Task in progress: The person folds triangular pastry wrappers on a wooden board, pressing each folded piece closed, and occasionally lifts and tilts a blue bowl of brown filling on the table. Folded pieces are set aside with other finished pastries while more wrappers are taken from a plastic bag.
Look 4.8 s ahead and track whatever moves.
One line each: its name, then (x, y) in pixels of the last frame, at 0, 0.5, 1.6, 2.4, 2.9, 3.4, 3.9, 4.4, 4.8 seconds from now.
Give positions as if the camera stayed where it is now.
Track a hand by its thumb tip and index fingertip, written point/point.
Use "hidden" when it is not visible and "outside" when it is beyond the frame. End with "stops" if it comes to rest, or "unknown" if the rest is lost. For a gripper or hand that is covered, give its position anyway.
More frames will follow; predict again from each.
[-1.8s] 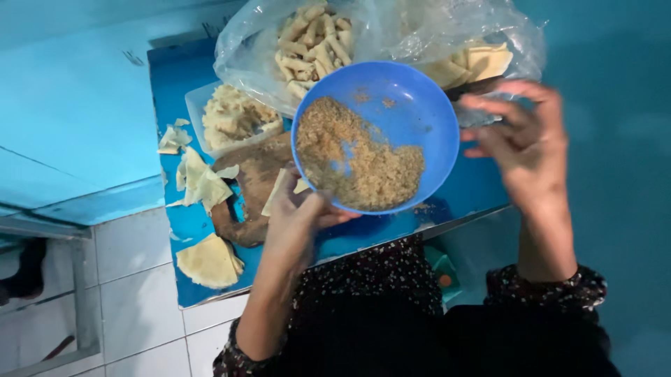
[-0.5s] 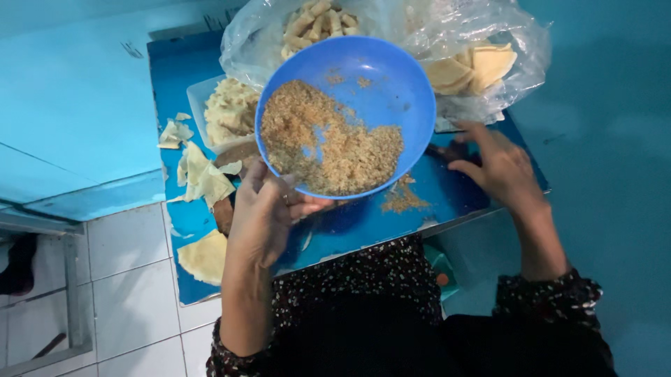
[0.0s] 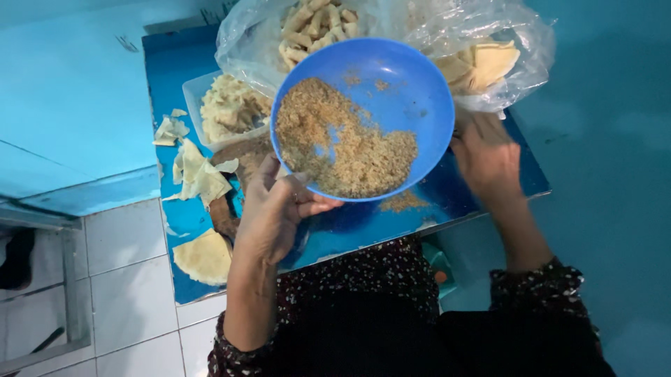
blue plastic bowl of brown filling: (363, 119) (343, 104) (374, 127) (296, 165) (377, 124) (400, 143) (415, 146) (411, 151) (399, 153)
knife with wooden handle: (438, 144) (438, 130) hidden (419, 120) (410, 113) (403, 107) stops
left hand: (301, 174)/(301, 144) (281, 158)/(287, 133) (312, 168)/(314, 144) (242, 206)/(245, 176) (332, 162)/(326, 143) (375, 169)/(364, 156) (371, 196)/(353, 165) (295, 226)/(304, 213) (333, 195)/(317, 165)
right hand: (450, 145)/(451, 123) (405, 175)/(391, 153) (412, 165)/(418, 148) (447, 144)/(449, 130) (438, 106)/(438, 93) (440, 113)/(453, 88) (454, 131)/(465, 108) (440, 139)/(457, 110) (444, 138)/(451, 109)

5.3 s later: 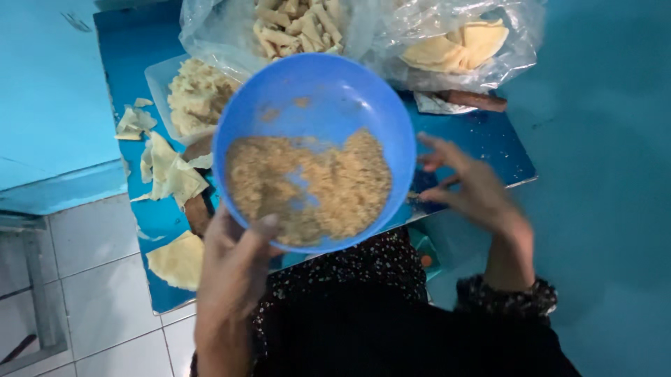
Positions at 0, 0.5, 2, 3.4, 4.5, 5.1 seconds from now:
blue plastic bowl of brown filling: (315, 153) (267, 164) (274, 173) (391, 132) (499, 211) (499, 211)
triangular pastry wrapper: (281, 188) (281, 188) (281, 188) (281, 188) (301, 200) (315, 213)
left hand: (272, 218)/(259, 177) (225, 250)/(213, 205) (240, 253)/(230, 211) (357, 202)/(341, 159) (287, 245)/(278, 218) (296, 282)/(290, 284)
right hand: (422, 198)/(420, 135) (377, 200)/(394, 158) (428, 180)/(410, 148) (388, 218)/(408, 201) (393, 232)/(390, 219) (330, 268)/(306, 253)

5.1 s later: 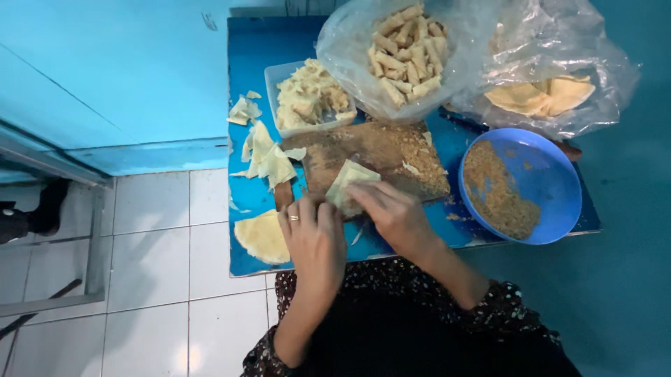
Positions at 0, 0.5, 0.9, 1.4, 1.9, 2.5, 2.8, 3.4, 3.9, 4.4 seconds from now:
triangular pastry wrapper: (350, 186) (360, 200) (360, 207) (357, 210) (351, 209) (353, 208) (352, 207) (354, 213) stops
left hand: (336, 210)/(332, 209) (349, 220)/(346, 218) (357, 225)/(355, 213) (354, 244)/(355, 221) (351, 231)/(344, 223) (353, 227)/(348, 223) (352, 222)/(349, 217) (349, 232)/(346, 225) stops
right hand: (363, 208)/(349, 188) (385, 203)/(387, 178) (382, 218)/(383, 192) (372, 222)/(372, 210) (365, 220)/(363, 212) (369, 213)/(364, 200) (361, 217)/(361, 209) (366, 231)/(360, 219) (373, 226)/(363, 218) (368, 233)/(364, 218)

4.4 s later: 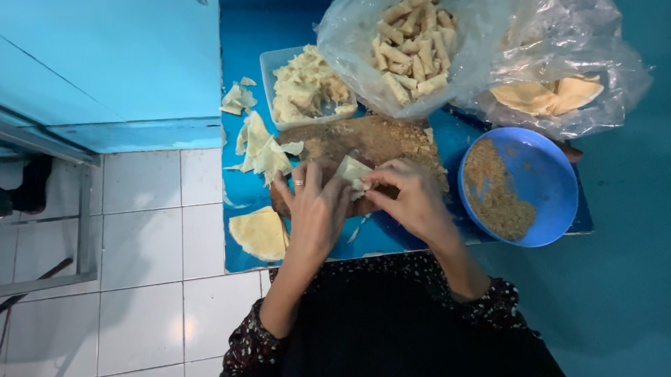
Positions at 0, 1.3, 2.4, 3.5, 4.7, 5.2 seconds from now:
triangular pastry wrapper: (353, 175) (349, 176) (351, 185) (348, 188) (343, 196) (348, 202)
left hand: (347, 190)/(341, 184) (345, 195)/(347, 178) (343, 206)/(344, 188) (341, 197)/(336, 186) (328, 192)/(316, 185) (329, 197)/(322, 188)
right hand: (369, 195)/(366, 178) (360, 183)/(361, 176) (370, 202)/(368, 185) (353, 192)/(357, 183) (425, 172)/(418, 157) (415, 185)/(402, 162)

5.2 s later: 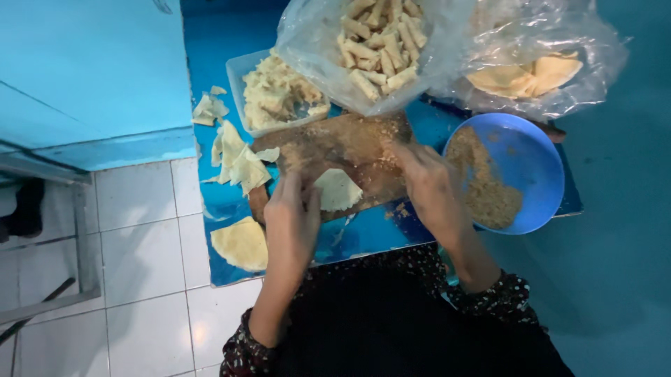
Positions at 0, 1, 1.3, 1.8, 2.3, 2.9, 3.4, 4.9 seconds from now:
triangular pastry wrapper: (337, 190) (320, 200) (322, 199) (320, 200) (319, 200) (319, 201) (328, 209) (330, 209)
left hand: (315, 186)/(307, 177) (290, 205)/(289, 197) (306, 203)/(301, 192) (312, 210)/(309, 206) (307, 227)/(311, 206) (310, 222)/(305, 210) (320, 219)/(312, 216) (327, 222)/(323, 211)
right hand: (407, 165)/(391, 141) (346, 197)/(337, 172) (343, 202)/(338, 178) (340, 205)/(336, 191) (330, 227)/(326, 208) (330, 218)/(323, 203) (334, 227)/(336, 216) (338, 220)/(342, 211)

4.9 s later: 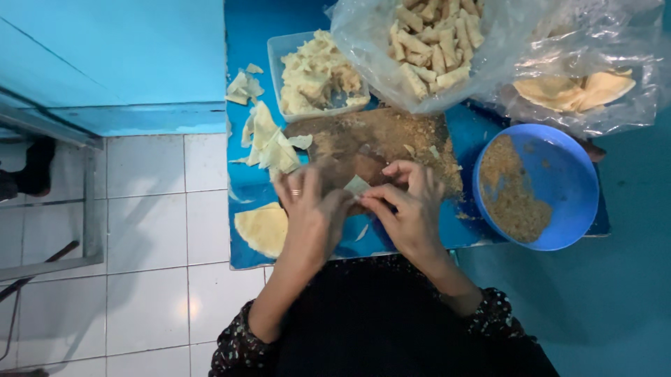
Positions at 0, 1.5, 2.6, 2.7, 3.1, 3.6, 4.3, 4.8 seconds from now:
small stack of pastry wrappers: hidden hidden (373, 178) (361, 180) (318, 194) (329, 195) (305, 204) (323, 199)
left hand: (351, 204)/(349, 191) (263, 213)/(261, 193) (259, 229)/(244, 203) (252, 212)/(233, 192) (312, 202)/(319, 198) (337, 206)/(328, 210) (278, 206)/(298, 208) (300, 210)/(324, 215)
right hand: (363, 203)/(368, 193) (459, 90)/(484, 47) (376, 176)/(377, 140) (372, 185)/(373, 150) (332, 207)/(342, 183) (354, 204)/(350, 193) (345, 195)/(344, 170) (337, 220)/(342, 198)

